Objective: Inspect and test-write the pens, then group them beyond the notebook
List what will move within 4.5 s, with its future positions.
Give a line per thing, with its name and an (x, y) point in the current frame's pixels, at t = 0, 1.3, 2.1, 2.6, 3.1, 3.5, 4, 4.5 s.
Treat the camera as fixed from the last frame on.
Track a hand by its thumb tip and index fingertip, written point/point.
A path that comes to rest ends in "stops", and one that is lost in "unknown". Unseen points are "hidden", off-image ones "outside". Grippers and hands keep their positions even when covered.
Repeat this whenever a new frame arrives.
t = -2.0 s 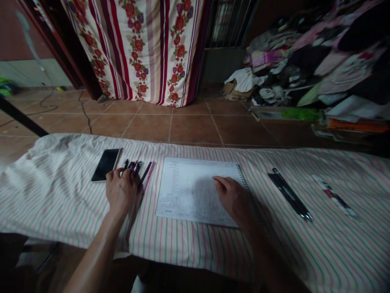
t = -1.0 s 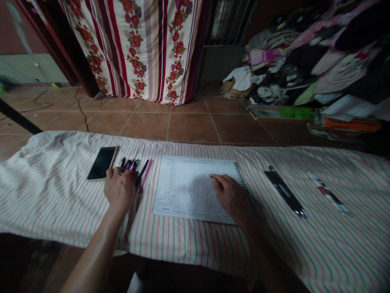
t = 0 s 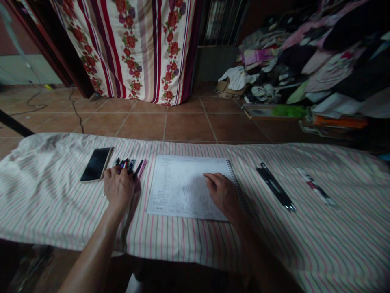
blue pen with red grip: (130, 168) (159, 167) (185, 174) (194, 179) (206, 187) (204, 185) (205, 188) (206, 188)
small silver pen tip: hidden (163, 186) (204, 176) (215, 177) (224, 178) (218, 179) stops
left hand: (130, 174)/(129, 173) (164, 169)/(162, 171) (187, 177)/(189, 174) (198, 181)/(199, 177) (210, 193)/(207, 188) (205, 191)/(208, 187) (208, 193)/(210, 191) (208, 193)/(208, 190)
right hand: (208, 179)/(203, 176) (209, 179)/(203, 175) (208, 180)/(205, 175) (217, 178)/(213, 176) (224, 180)/(218, 176) (220, 177)/(215, 177) stops

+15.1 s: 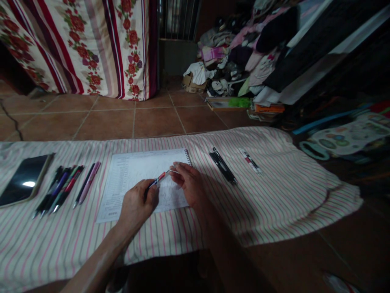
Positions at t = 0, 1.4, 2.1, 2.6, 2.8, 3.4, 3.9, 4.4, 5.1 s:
blue pen with red grip: (155, 181) (150, 180) (150, 182) (150, 184) (150, 184) (147, 182) (146, 183) (147, 181) (154, 177)
left hand: (154, 186)/(157, 184) (149, 185)/(150, 183) (150, 186)/(150, 185) (150, 188)/(150, 186) (150, 188)/(150, 186) (147, 187)/(147, 186) (145, 187)/(146, 186) (147, 186)/(147, 185) (153, 183)/(154, 178)
right hand: (174, 164)/(174, 164) (177, 178)/(175, 170) (172, 174)/(165, 169) (171, 175)/(165, 174) (171, 174)/(166, 173) (174, 172)/(170, 171) (170, 175)/(167, 174) (179, 167)/(174, 161) (177, 168)/(175, 160)

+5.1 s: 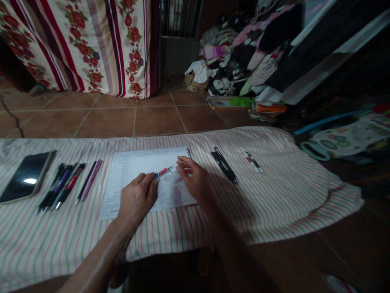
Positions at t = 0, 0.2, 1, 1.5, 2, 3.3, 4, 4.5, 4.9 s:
blue pen with red grip: (156, 176) (158, 176) (158, 176) (158, 178) (158, 168) (138, 168) (132, 166) stops
thin white ink refill: hidden hidden hidden hidden hidden hidden (160, 168) (174, 168) (176, 166)
left hand: (155, 181)/(156, 176) (156, 180)/(157, 175) (158, 179)/(158, 179) (160, 181)/(162, 178) (152, 171)/(151, 164) (144, 168)/(142, 164) (134, 167)/(135, 164) stops
right hand: (179, 167)/(177, 158) (177, 163)/(176, 161) (181, 160)/(179, 161) (173, 164)/(173, 167) (178, 162)/(177, 164) (161, 170)/(160, 169) (170, 165)/(170, 167) (188, 161)/(186, 163) (186, 162)/(186, 162)

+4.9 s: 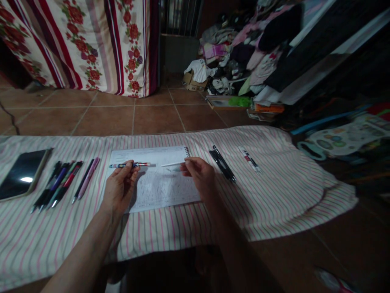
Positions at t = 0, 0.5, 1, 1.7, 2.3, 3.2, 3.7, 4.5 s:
blue pen with red grip: (130, 165) (129, 165) (138, 168) (142, 170) (143, 170) (139, 170) (139, 170) (133, 168)
thin white ink refill: (174, 164) (160, 165) (154, 170) (158, 177) (157, 182) stops
left hand: (131, 166)/(131, 163) (129, 166)/(130, 162) (138, 169)/(138, 168) (143, 171)/(143, 171) (143, 170)/(143, 171) (140, 168)/(139, 172) (142, 168)/(141, 172) (135, 164)/(135, 170)
right hand: (185, 160)/(185, 161) (173, 168)/(171, 166) (169, 178)/(168, 178) (178, 171)/(174, 171) (173, 173)/(172, 171) (175, 170)/(173, 171) (174, 170)/(172, 170) (172, 171)/(172, 171)

